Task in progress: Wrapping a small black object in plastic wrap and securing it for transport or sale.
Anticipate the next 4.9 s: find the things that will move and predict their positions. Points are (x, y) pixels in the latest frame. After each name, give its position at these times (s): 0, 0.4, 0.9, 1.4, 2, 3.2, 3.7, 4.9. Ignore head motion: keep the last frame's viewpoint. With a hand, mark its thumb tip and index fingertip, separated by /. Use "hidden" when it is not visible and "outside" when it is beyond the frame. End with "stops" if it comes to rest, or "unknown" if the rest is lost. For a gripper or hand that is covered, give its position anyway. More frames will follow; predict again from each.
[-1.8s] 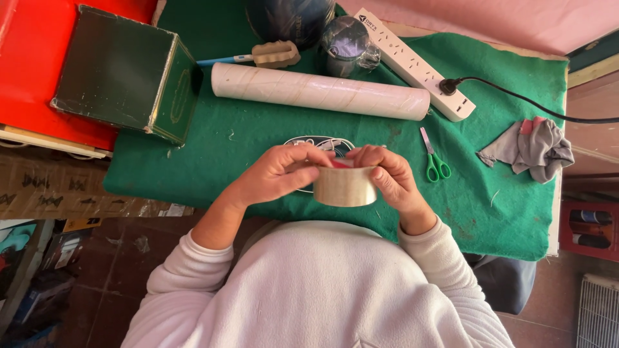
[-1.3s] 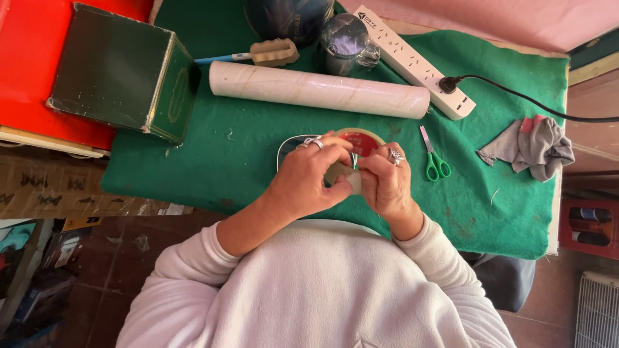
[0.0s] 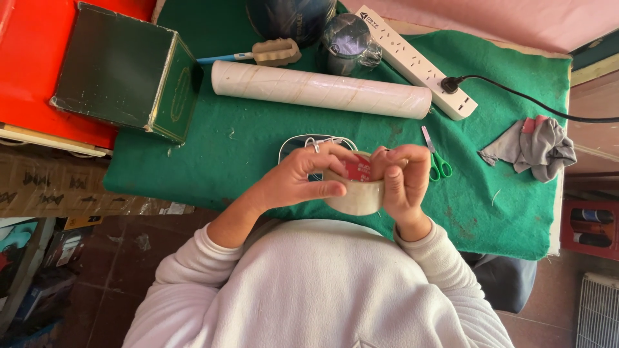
roll of clear packing tape: (358, 183) (346, 174) (342, 158) (345, 147) (346, 152) (342, 148) (335, 159) (341, 146)
left hand: (343, 193)/(346, 182) (343, 182)/(339, 168) (339, 187)/(340, 128) (351, 186)/(334, 114) (341, 184)/(335, 128) (350, 186)/(335, 121) (330, 159)/(330, 129) (352, 176)/(330, 114)
right hand: (391, 170)/(395, 158) (349, 194)/(361, 175) (359, 182)/(362, 171) (355, 172)/(352, 160) (357, 172)/(354, 165) (355, 179)/(354, 162) (351, 191)/(347, 180) (359, 169)/(356, 159)

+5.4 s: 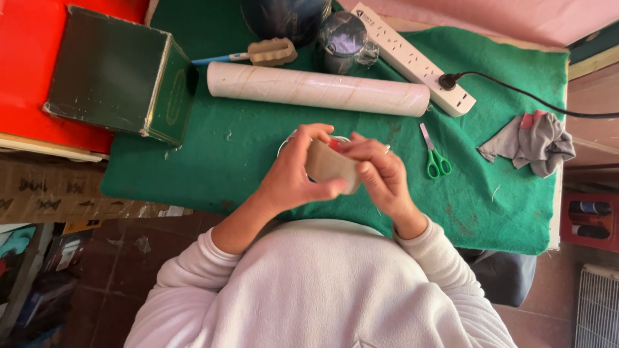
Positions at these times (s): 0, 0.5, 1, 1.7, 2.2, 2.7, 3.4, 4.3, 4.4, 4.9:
roll of clear packing tape: (335, 164) (347, 179) (352, 189) (359, 189) (343, 167) (346, 160) (332, 156) (345, 123) (358, 111) (347, 68)
left hand: (342, 188)/(328, 131) (341, 186)/(339, 174) (329, 186)/(344, 179) (336, 204)/(343, 187) (316, 163)/(333, 157) (344, 203)/(325, 154) (337, 185)/(332, 144) (348, 169)/(359, 98) (359, 158)/(371, 88) (355, 133)/outside
right hand: (355, 165)/(348, 161) (364, 165)/(363, 172) (375, 169)/(366, 181) (394, 155)/(376, 178) (342, 190)/(344, 142) (391, 159)/(365, 119) (347, 175)/(336, 130) (383, 128)/(362, 115) (396, 137)/(370, 92) (389, 90)/(377, 72)

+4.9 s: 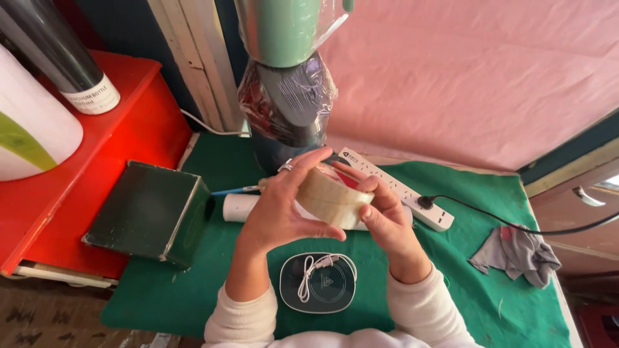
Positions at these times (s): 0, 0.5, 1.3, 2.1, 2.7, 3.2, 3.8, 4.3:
roll of clear packing tape: (335, 195) (334, 185) (325, 185) (340, 192) (336, 190) (333, 188) (346, 185) (342, 182)
left hand: (344, 239)/(326, 152) (333, 211)/(339, 146) (335, 220)/(319, 141) (342, 223)/(338, 150) (340, 224)/(335, 150) (336, 222)/(331, 146) (349, 212)/(346, 146) (348, 214)/(336, 146)
right hand: (365, 208)/(356, 196) (351, 201)/(341, 189) (348, 206)/(339, 185) (344, 215)/(340, 180) (340, 216)/(330, 189) (361, 195)/(334, 188) (353, 205)/(349, 176) (351, 207)/(348, 181)

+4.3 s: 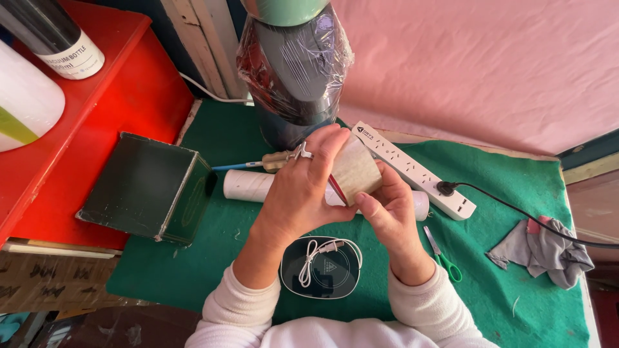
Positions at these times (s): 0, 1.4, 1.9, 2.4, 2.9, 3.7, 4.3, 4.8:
roll of clear packing tape: (352, 169) (353, 161) (355, 164) (351, 163) (349, 162) (340, 159) (333, 156) (333, 157)
left hand: (357, 205)/(345, 130) (360, 198)/(343, 126) (355, 200)/(349, 129) (349, 203)/(344, 128) (347, 201)/(343, 130) (355, 188)/(330, 122) (346, 178)/(323, 115) (354, 189)/(323, 116)
right hand: (361, 197)/(359, 167) (358, 192)/(359, 161) (359, 195)/(362, 163) (361, 192)/(355, 168) (366, 192)/(354, 170) (368, 182)/(351, 163) (352, 197)/(350, 160) (352, 198)/(350, 162)

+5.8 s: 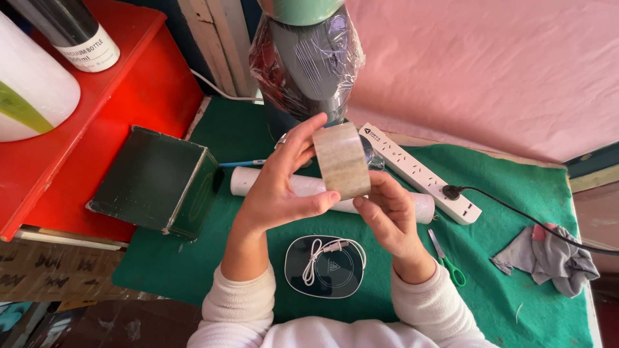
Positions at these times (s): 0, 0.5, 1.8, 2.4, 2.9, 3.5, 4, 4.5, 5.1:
roll of clear packing tape: (341, 161) (360, 162) (364, 161) (365, 161) (364, 163) (356, 159) (357, 155) (353, 159) (350, 163)
left hand: (333, 200)/(325, 120) (356, 209)/(342, 127) (361, 208)/(354, 130) (359, 202)/(352, 136) (367, 206)/(351, 130) (366, 198)/(341, 122) (365, 188)/(343, 130) (369, 191)/(344, 124) (355, 180)/(336, 122)
right hand: (360, 204)/(355, 177) (356, 196)/(365, 167) (375, 184)/(370, 160) (364, 192)/(369, 165) (381, 183)/(369, 163) (377, 179)/(361, 166) (367, 176)/(363, 160) (384, 176)/(369, 169) (370, 173)/(361, 170)

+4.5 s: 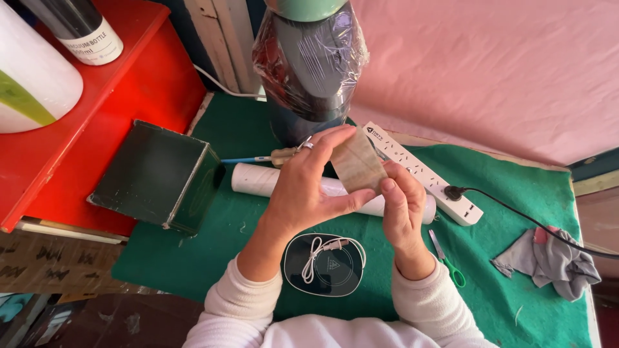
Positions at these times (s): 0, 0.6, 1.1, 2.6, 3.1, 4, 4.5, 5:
roll of clear packing tape: (357, 163) (354, 168) (362, 179) (370, 178) (372, 176) (364, 182) (370, 179) (370, 180)
left hand: (373, 196)/(349, 128) (359, 186)/(341, 125) (349, 193)/(354, 157) (353, 197)/(352, 174) (351, 196)/(352, 176) (350, 187)/(359, 175) (349, 190)/(355, 177) (346, 191)/(355, 183)
right hand: (388, 181)/(373, 174) (374, 178)/(365, 174) (367, 175)/(371, 180) (361, 178)/(370, 182) (360, 178)/(371, 183) (363, 177)/(372, 182) (359, 180)/(369, 184) (357, 183)/(369, 187)

